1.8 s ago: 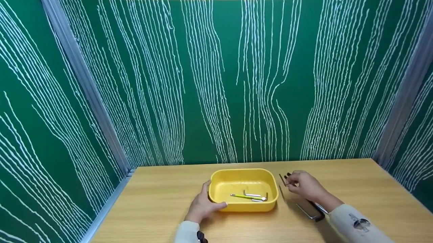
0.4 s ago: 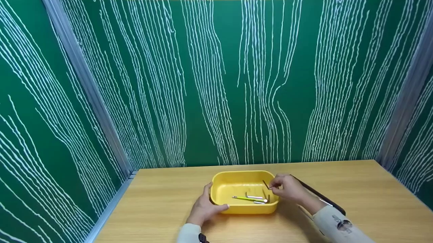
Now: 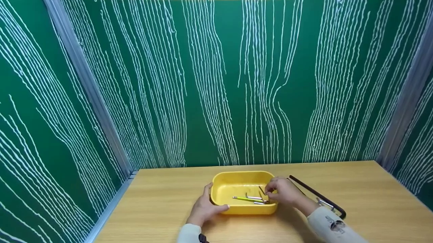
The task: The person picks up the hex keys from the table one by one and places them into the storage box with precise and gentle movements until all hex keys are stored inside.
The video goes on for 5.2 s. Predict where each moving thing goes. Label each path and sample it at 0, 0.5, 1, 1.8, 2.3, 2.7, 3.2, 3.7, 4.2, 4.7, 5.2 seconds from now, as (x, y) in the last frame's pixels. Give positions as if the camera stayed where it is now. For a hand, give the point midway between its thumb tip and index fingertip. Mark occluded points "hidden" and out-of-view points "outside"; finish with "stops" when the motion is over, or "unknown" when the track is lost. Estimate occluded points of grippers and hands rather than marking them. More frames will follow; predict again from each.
right hand: (275, 193) (273, 194) (273, 197) (271, 198) (270, 195) (271, 184) (282, 182) (297, 187) (305, 198) (313, 212) (313, 214)

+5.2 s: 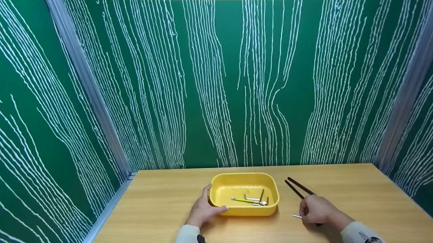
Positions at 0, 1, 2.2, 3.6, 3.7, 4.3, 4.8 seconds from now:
small silver hex key: (299, 217) (287, 198) (258, 193) (254, 201) (255, 201) hidden hidden
right hand: (311, 216) (299, 199) (268, 193) (266, 200) (266, 199) (265, 199) (264, 192)

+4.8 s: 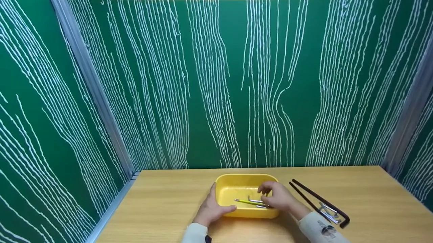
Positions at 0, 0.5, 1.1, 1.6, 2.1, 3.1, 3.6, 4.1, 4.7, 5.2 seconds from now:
long black hex key: (309, 202) (309, 202) (309, 202) (309, 202) (309, 202) (299, 201) (295, 198) (295, 191) (288, 183) (276, 179)
right hand: (268, 194) (285, 190) (306, 194) (316, 201) (321, 205) (322, 207) (320, 204) (318, 199) (311, 190) (298, 183)

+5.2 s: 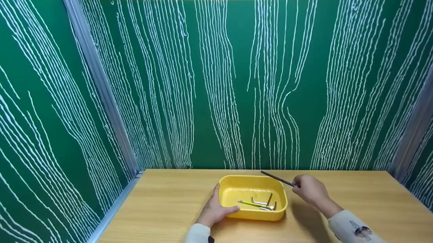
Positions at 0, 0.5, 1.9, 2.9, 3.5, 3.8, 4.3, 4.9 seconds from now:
long black hex key: (285, 182) (273, 184) (253, 198) (251, 203) (248, 206) stops
right hand: (302, 187) (289, 186) (268, 198) (269, 203) (266, 201) (266, 199) (264, 196) (264, 194)

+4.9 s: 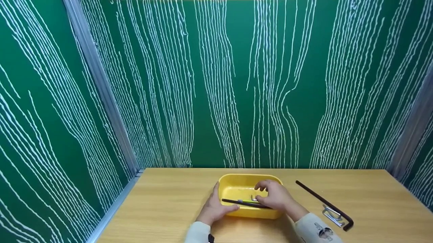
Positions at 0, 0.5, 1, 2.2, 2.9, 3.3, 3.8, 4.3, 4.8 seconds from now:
right hand: (263, 192) (265, 192) (267, 191) (287, 186) (307, 188) (318, 193) (326, 200) (332, 209) (335, 214)

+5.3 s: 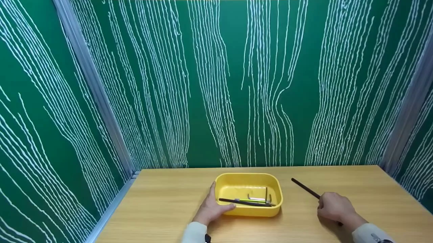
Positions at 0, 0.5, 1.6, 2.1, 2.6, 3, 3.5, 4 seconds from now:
small silver hex key: hidden hidden (309, 198) (303, 194) (296, 191) (293, 190) (288, 188) (282, 188)
right hand: (330, 211) (327, 209) (318, 201) (313, 196) (304, 192) (303, 191) (298, 189) (291, 188)

